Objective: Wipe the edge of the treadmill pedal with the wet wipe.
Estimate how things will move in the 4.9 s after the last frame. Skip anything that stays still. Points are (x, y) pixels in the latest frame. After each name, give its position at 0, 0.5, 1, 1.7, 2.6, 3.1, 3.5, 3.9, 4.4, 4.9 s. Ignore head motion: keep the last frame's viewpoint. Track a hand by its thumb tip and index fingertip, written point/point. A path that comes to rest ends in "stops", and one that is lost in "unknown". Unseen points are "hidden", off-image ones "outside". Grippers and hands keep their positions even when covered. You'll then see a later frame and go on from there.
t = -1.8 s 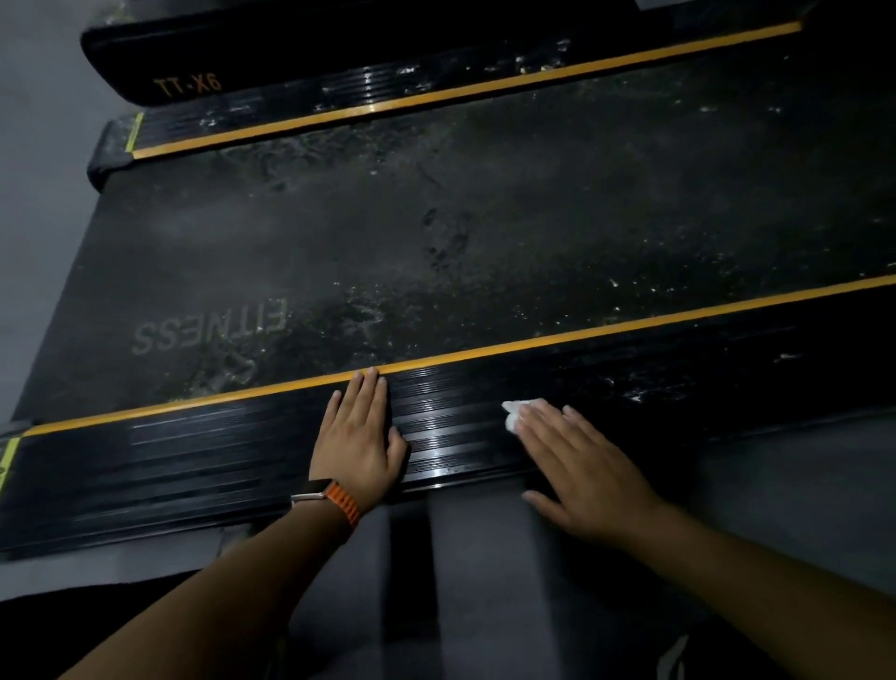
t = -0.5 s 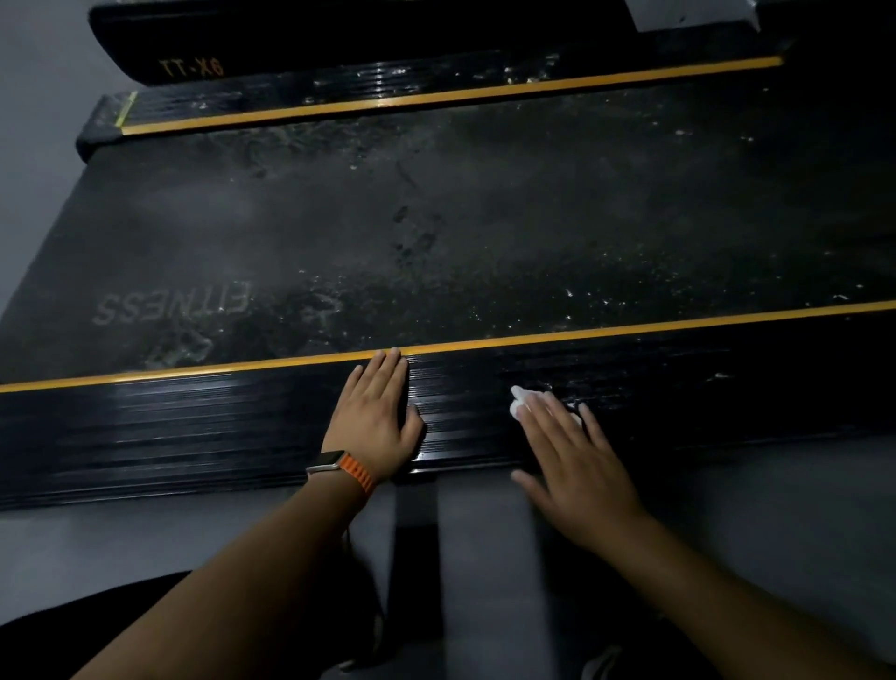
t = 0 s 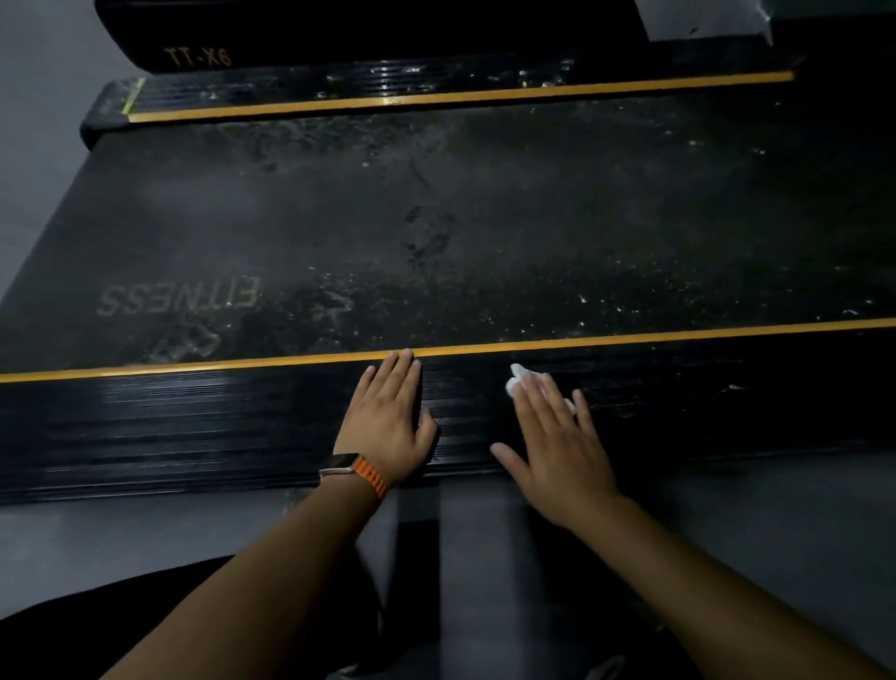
white wet wipe: (529, 383) (528, 372) (511, 374) (517, 373) (599, 433) (580, 419) (577, 402) (585, 391) (627, 370) (566, 353)
left hand: (428, 408)/(414, 361) (429, 408)/(414, 361) (428, 407)/(413, 362) (428, 409)/(413, 363) (460, 406)/(441, 359) (483, 403)/(465, 356) stops
right hand: (496, 443)/(517, 382) (504, 424)/(524, 379) (479, 427)/(504, 371) (479, 433)/(503, 376) (564, 486)/(588, 430) (545, 473)/(571, 417) (545, 456)/(568, 401) (556, 444)/(577, 389) (582, 412)/(613, 365) (528, 404)/(550, 345)

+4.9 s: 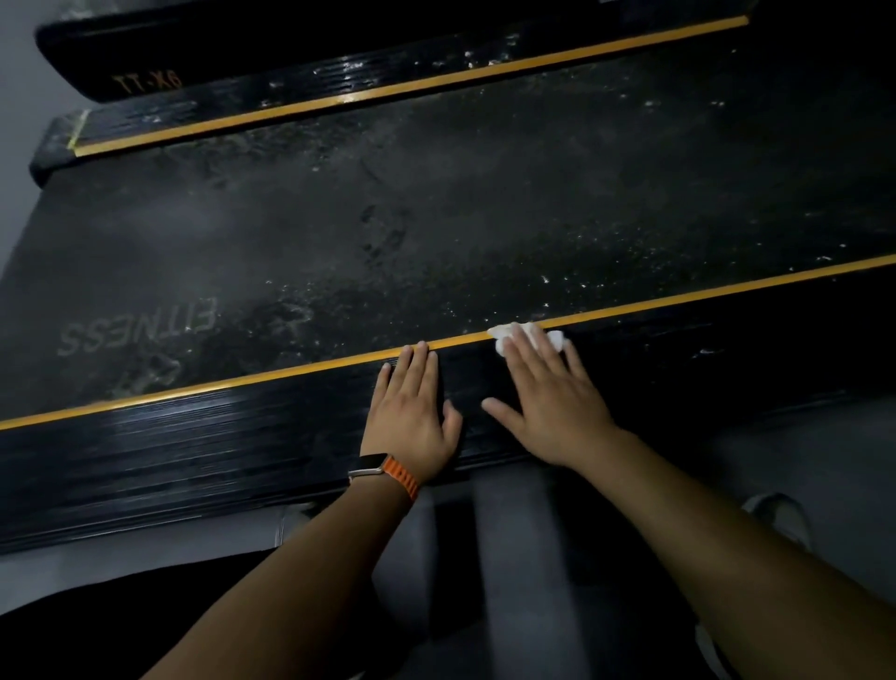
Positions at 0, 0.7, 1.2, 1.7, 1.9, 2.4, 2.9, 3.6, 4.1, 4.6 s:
white wet wipe: (525, 338) (609, 338) (579, 367) (596, 387) (617, 386) (602, 408) (632, 382) (673, 338) (631, 324) (630, 315)
left hand: (449, 398)/(428, 352) (446, 400)/(429, 354) (520, 384)/(492, 341) (552, 381)/(524, 336) stops
right hand: (489, 395)/(511, 331) (568, 398)/(596, 342) (560, 437)/(571, 370) (600, 460)/(591, 392) (609, 461)/(606, 391) (605, 484)/(593, 412) (619, 448)/(620, 385) (641, 400)/(653, 344) (595, 387)/(611, 328) (594, 375)/(612, 315)

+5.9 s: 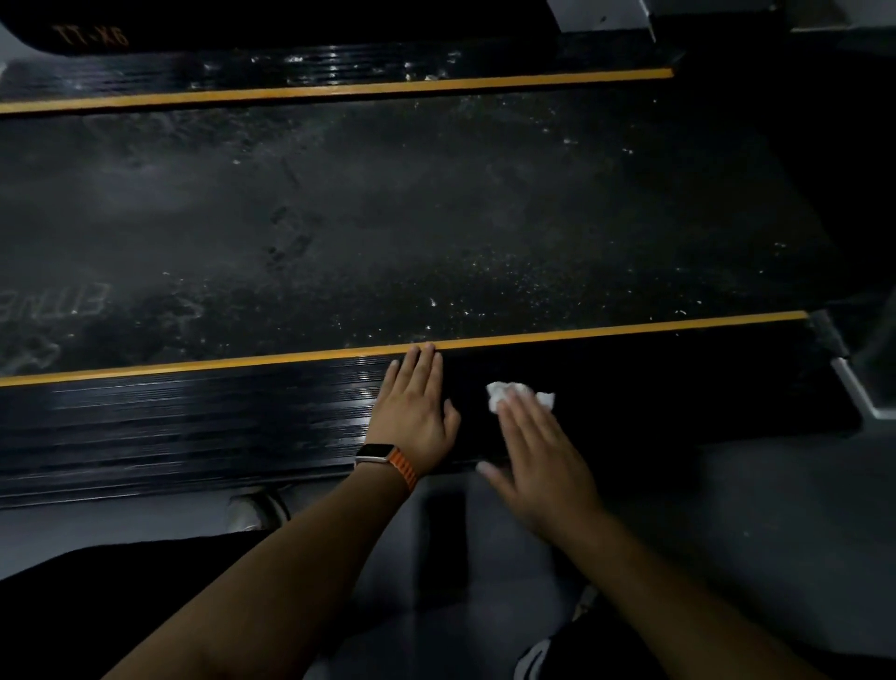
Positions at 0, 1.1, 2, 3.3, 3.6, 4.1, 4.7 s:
white wet wipe: (519, 397) (599, 417) (567, 379) (599, 366) (595, 382) (646, 400) (644, 413)
left hand: (450, 400)/(434, 354) (494, 394)/(478, 347) (500, 393)/(482, 347) (503, 393)/(486, 348) (525, 393)/(505, 348) stops
right hand: (486, 456)/(511, 397) (568, 463)/(588, 415) (532, 428)/(556, 380) (564, 415)/(587, 368) (560, 434)/(584, 383) (610, 441)/(633, 397) (606, 455)/(631, 411)

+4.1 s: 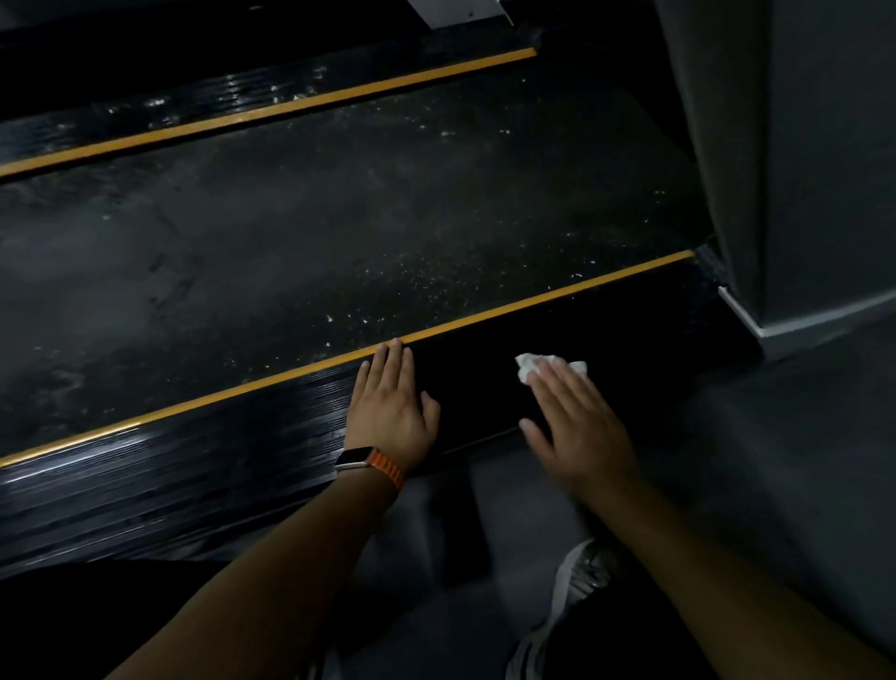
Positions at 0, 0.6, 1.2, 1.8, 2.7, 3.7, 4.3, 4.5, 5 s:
white wet wipe: (549, 369) (549, 382) (567, 354) (521, 349) (602, 286) (556, 350) (586, 360) (589, 359) (594, 371)
left hand: (427, 389)/(404, 346) (426, 387)/(403, 345) (428, 387)/(405, 344) (428, 386)/(405, 343) (430, 386)/(407, 343) (432, 385)/(408, 343) (459, 377)/(432, 336) stops
right hand: (522, 417)/(538, 368) (522, 433)/(538, 383) (538, 398)/(554, 355) (491, 410)/(513, 350) (553, 321)/(587, 282) (519, 405)/(545, 351) (574, 393)/(586, 362) (555, 396)/(579, 360) (563, 420)/(588, 367)

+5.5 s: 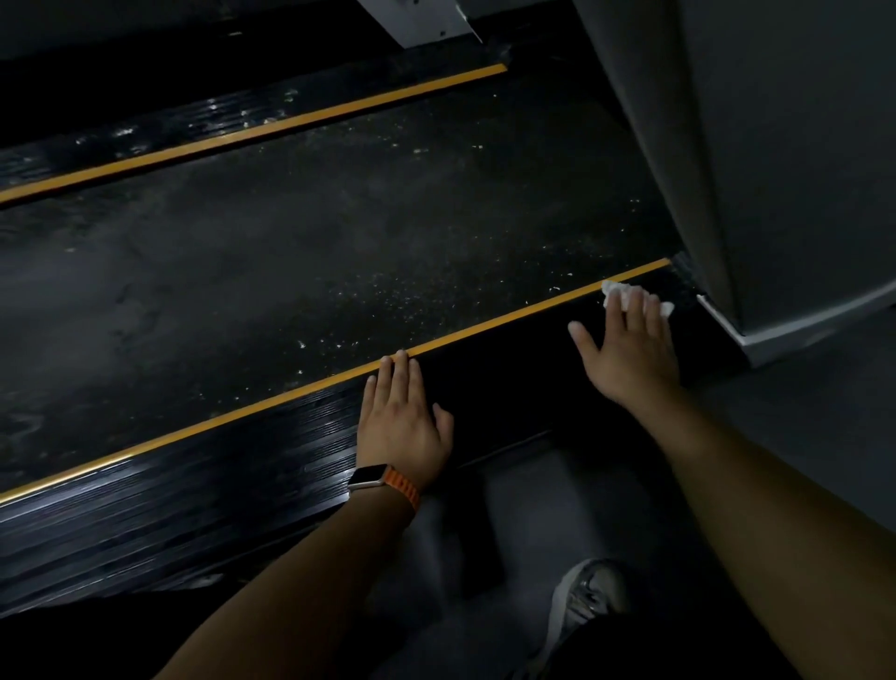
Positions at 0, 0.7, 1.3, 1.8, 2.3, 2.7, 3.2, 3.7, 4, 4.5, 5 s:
white wet wipe: (636, 299) (588, 298) (563, 345) (575, 354) (589, 367) (540, 398) (549, 374) (540, 361) (591, 332) (567, 328) (562, 314)
right hand: (576, 325)/(621, 292) (534, 334)/(576, 295) (518, 396)/(550, 345) (539, 402)/(566, 356) (556, 414)/(578, 366) (503, 453)/(529, 395) (517, 429)/(538, 375) (510, 416)/(529, 361) (543, 370)/(575, 330) (520, 374)/(554, 327) (511, 358)/(551, 308)

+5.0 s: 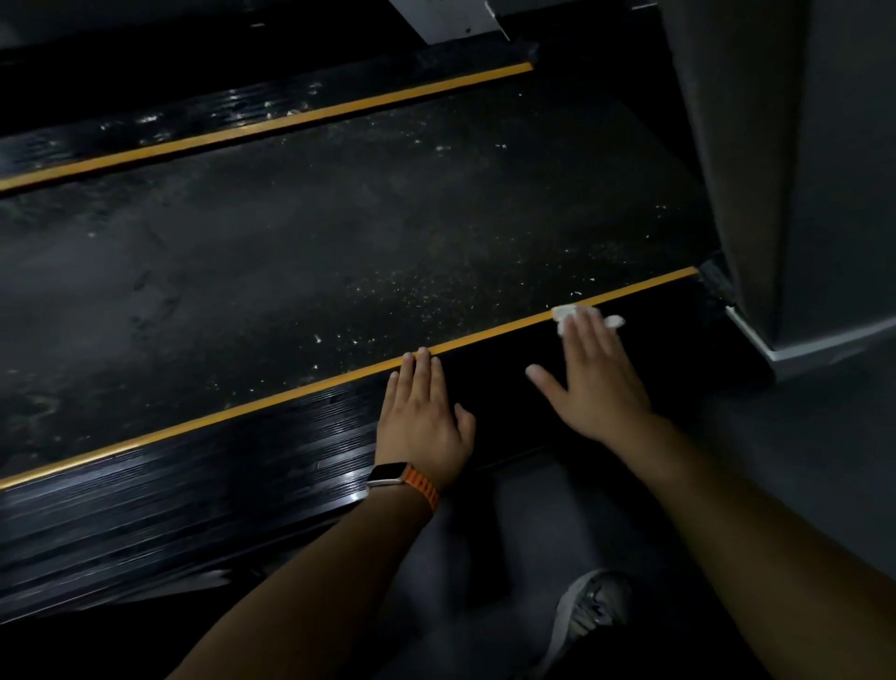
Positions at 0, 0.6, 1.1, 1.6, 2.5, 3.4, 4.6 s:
white wet wipe: (585, 320) (506, 344) (515, 356) (515, 367) (579, 381) (586, 400) (466, 407)
left hand: (460, 400)/(432, 355) (410, 410)/(379, 367) (417, 411)/(388, 367) (420, 410)/(390, 367) (420, 410)/(391, 367) (420, 407)/(391, 363) (380, 426)/(362, 380)
right hand: (531, 362)/(573, 314) (462, 395)/(498, 336) (471, 414)/(507, 353) (470, 425)/(506, 368) (533, 425)/(567, 379) (548, 448)/(575, 398) (429, 468)/(459, 406)

